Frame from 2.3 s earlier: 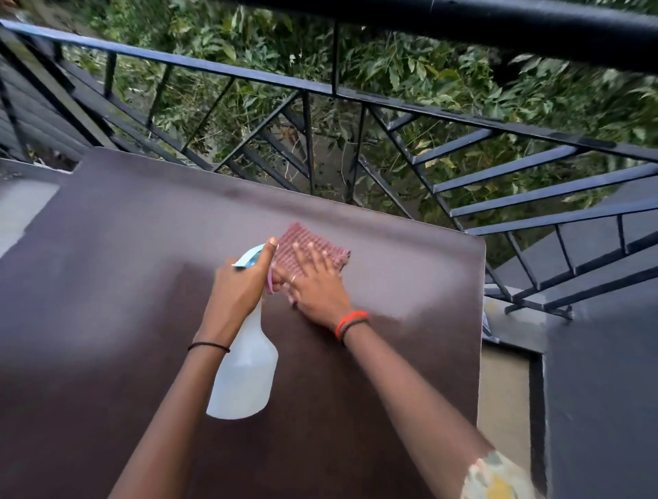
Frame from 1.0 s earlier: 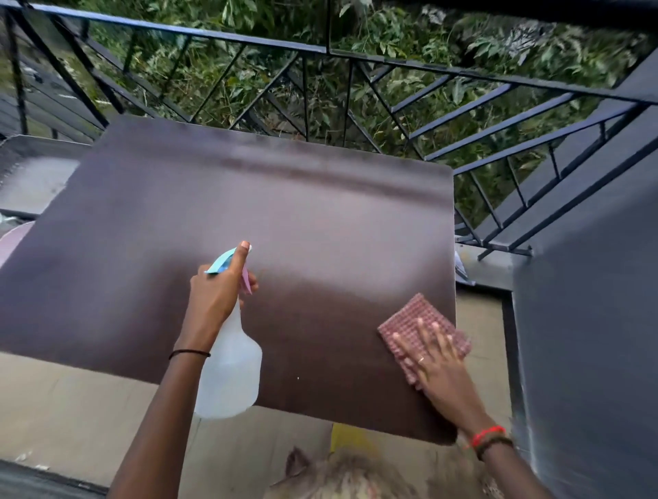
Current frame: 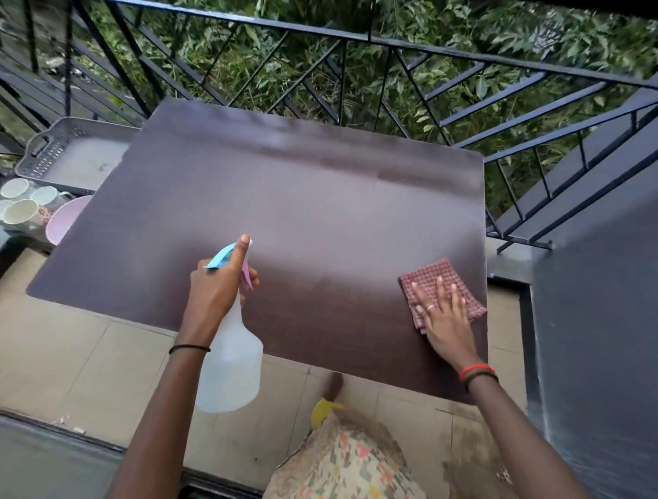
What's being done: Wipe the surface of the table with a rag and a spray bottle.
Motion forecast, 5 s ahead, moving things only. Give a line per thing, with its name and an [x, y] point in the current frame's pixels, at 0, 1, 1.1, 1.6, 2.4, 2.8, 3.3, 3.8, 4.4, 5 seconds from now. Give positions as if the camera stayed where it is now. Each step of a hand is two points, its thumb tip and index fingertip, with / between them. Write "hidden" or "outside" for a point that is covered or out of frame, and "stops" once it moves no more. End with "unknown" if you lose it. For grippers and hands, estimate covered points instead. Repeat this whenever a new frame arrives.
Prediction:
translucent spray bottle: [230, 347] [190, 231] [187, 225] [195, 205] [161, 189] [125, 187] [97, 173] [102, 200] [109, 237] [68, 235]
red checkered rag: [440, 295] [362, 205] [317, 210] [367, 245] [321, 235] [331, 146] [281, 230] [290, 206] [325, 265] [280, 283]
left hand: [245, 232]/[255, 270] [200, 135]/[216, 161] [197, 132]/[213, 157] [203, 116]/[217, 148] [173, 107]/[185, 138] [147, 108]/[157, 136] [123, 94]/[136, 128] [130, 117]/[144, 146] [140, 143]/[156, 166] [90, 130]/[112, 164]
right hand: [422, 308]/[419, 285] [347, 221]/[343, 204] [302, 235]/[294, 219] [355, 264]/[347, 245] [309, 257]/[300, 237] [316, 157]/[318, 143] [271, 250]/[268, 229] [273, 224]/[274, 205] [304, 274]/[309, 256] [268, 307]/[260, 277]

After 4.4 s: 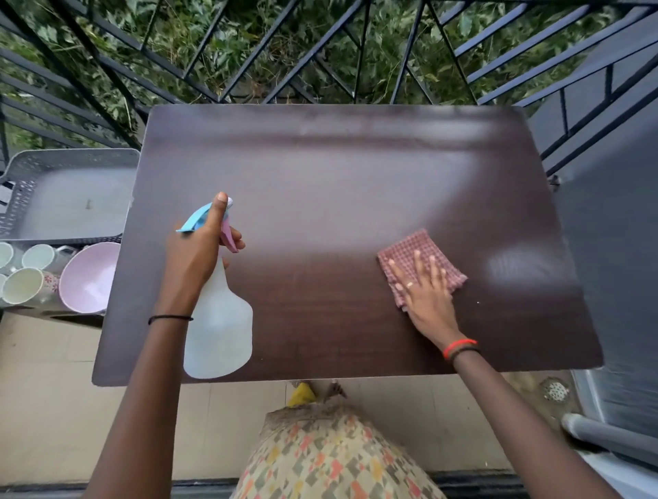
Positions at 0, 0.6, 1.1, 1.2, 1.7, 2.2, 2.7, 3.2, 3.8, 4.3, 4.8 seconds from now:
translucent spray bottle: [219, 313] [182, 329] [125, 342] [107, 342] [48, 338] outside outside [3, 271] [68, 230] [102, 205] [94, 205]
red checkered rag: [419, 269] [379, 300] [265, 290] [262, 324] [301, 256] [222, 333] [213, 221] [240, 290] [225, 185] [321, 168] [205, 165]
left hand: [221, 190]/[239, 211] [167, 192]/[197, 226] [101, 205]/[142, 256] [87, 205]/[129, 256] [26, 207]/[72, 238] outside/[26, 234] outside/[16, 241] outside/[34, 200] [61, 121]/[90, 157] [97, 95]/[125, 143] [89, 99]/[117, 145]
right hand: [400, 284]/[394, 262] [372, 328]/[355, 299] [261, 327]/[240, 305] [260, 359]/[234, 334] [277, 278]/[271, 255] [220, 374]/[191, 343] [190, 248]/[188, 229] [236, 324]/[215, 293] [217, 211]/[206, 193] [308, 180]/[302, 163] [198, 189]/[188, 179]

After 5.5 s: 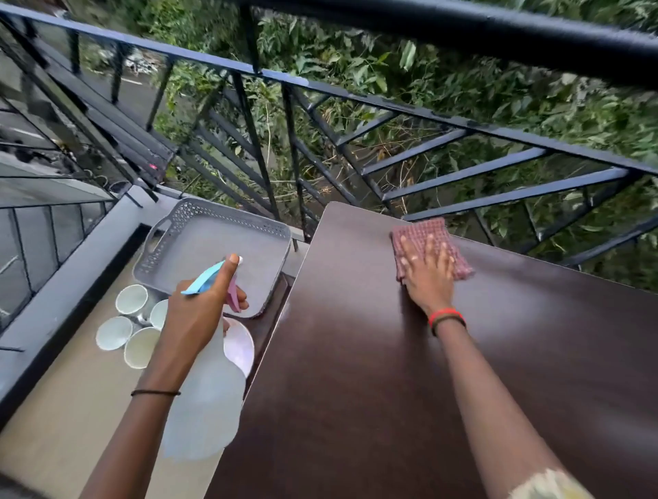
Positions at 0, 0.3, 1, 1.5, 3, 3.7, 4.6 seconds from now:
translucent spray bottle: [207, 386] [173, 411] [134, 420] [89, 442] outside outside [106, 296]
red checkered rag: [429, 250] [325, 250] [315, 285] [345, 446] outside outside [228, 285]
left hand: [231, 255]/[240, 300] [189, 272]/[204, 315] [134, 282]/[161, 308] [90, 304]/[125, 344] [76, 434]/[114, 472] [25, 475]/outside [80, 240]/[115, 246]
right hand: [399, 259]/[400, 239] [308, 274]/[300, 257] [292, 320]/[287, 296] [329, 482]/[317, 440] outside outside [218, 287]/[224, 282]

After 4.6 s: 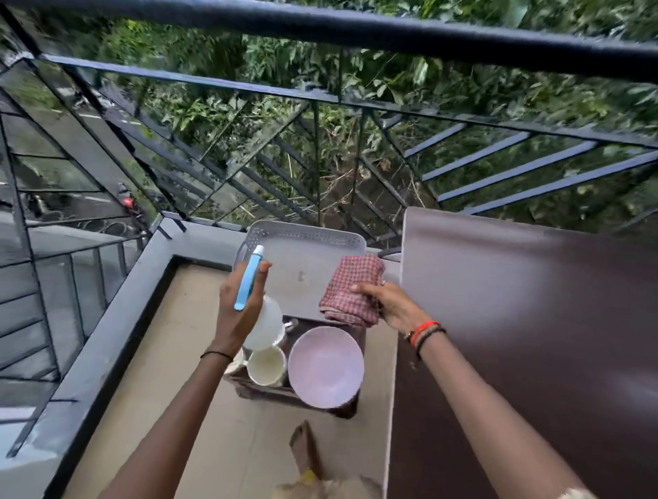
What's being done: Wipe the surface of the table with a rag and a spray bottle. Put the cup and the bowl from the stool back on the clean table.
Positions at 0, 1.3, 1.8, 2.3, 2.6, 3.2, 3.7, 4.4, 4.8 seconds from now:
translucent spray bottle: [261, 312] [270, 264] stops
red checkered rag: [352, 289] [323, 268] stops
small white teacup: [234, 362] [234, 362] [234, 362] [234, 362] [227, 354] [214, 358] [253, 341] [503, 355] [610, 379]
large floral mug: [267, 366] [267, 366] [267, 366] [267, 366] [265, 364] [259, 373] [318, 371] [572, 413] outside
left hand: [262, 261]/[267, 266] [270, 232]/[265, 235] [266, 263]/[242, 248] [226, 356]/[206, 337] [234, 374]/[220, 341] [229, 371]/[213, 343] [273, 360]/[244, 321] [522, 389]/[502, 329] [641, 418]/[596, 353]
right hand: [347, 292]/[347, 288] [339, 271]/[338, 264] [318, 289]/[322, 274] [249, 393]/[272, 336] [255, 391]/[271, 336] [249, 392]/[263, 346] [298, 394]/[326, 336] [556, 423]/[606, 384] outside

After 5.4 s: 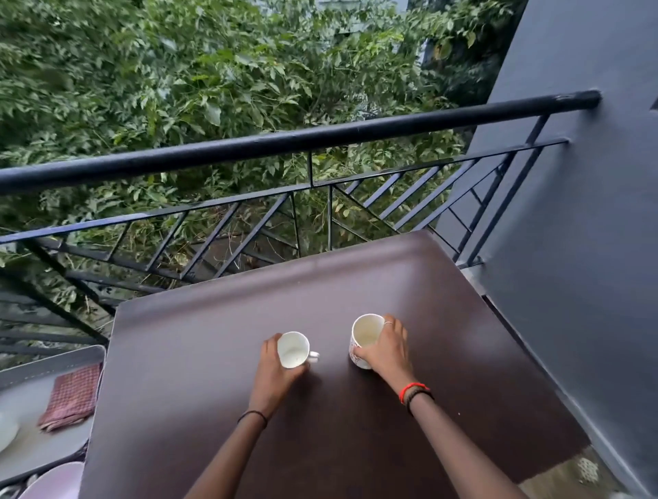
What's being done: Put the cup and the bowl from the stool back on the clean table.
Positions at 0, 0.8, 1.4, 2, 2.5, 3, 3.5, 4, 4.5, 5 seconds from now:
large floral mug: [367, 339] [361, 319] stops
white mug: outside outside outside outside outside outside outside outside outside [229, 429]
white mug: outside outside outside outside outside outside outside outside [117, 448] [310, 415]
left hand: [311, 363]/[290, 338] [298, 361]/[284, 332] [289, 374]/[269, 325] [26, 440]/[33, 431] outside outside outside outside [0, 498]/outside [249, 436]/[223, 426]
right hand: [353, 346]/[383, 318] [350, 333]/[365, 292] [344, 333]/[367, 284] [191, 360]/[201, 328] outside outside outside outside [68, 484]/[109, 431] [294, 438]/[317, 399]

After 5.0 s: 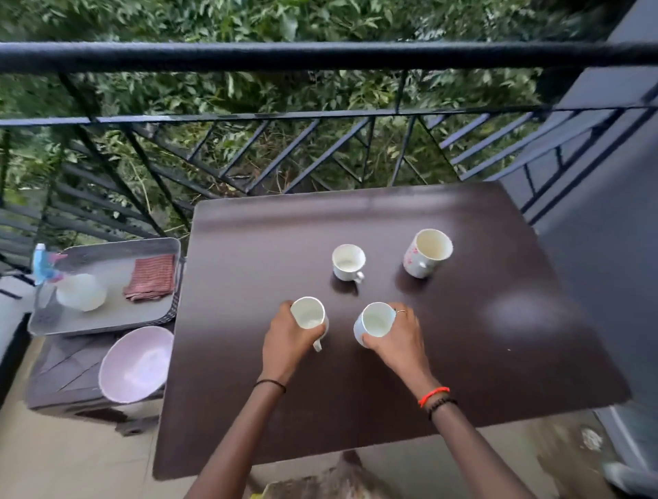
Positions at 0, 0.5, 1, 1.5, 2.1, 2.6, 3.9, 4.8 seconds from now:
white mug: [309, 316] [367, 315] stops
white mug: [375, 323] [443, 320] [447, 312] stops
pink bowl: [138, 363] [138, 363] [138, 363] [138, 363] [138, 363] [139, 363] [122, 311] [371, 266]
left hand: [331, 322]/[306, 312] [385, 324]/[359, 312] [385, 316]/[356, 308] [329, 299]/[302, 297] [92, 363]/[85, 367] [109, 379]/[108, 390] [78, 316]/[84, 320] [324, 264]/[329, 269]
right hand: [367, 334]/[389, 308] [431, 325]/[459, 309] [431, 316]/[463, 304] [408, 302]/[444, 281] [168, 336]/[171, 332] [161, 343]/[176, 338] [171, 299]/[167, 301] [429, 273]/[417, 270]

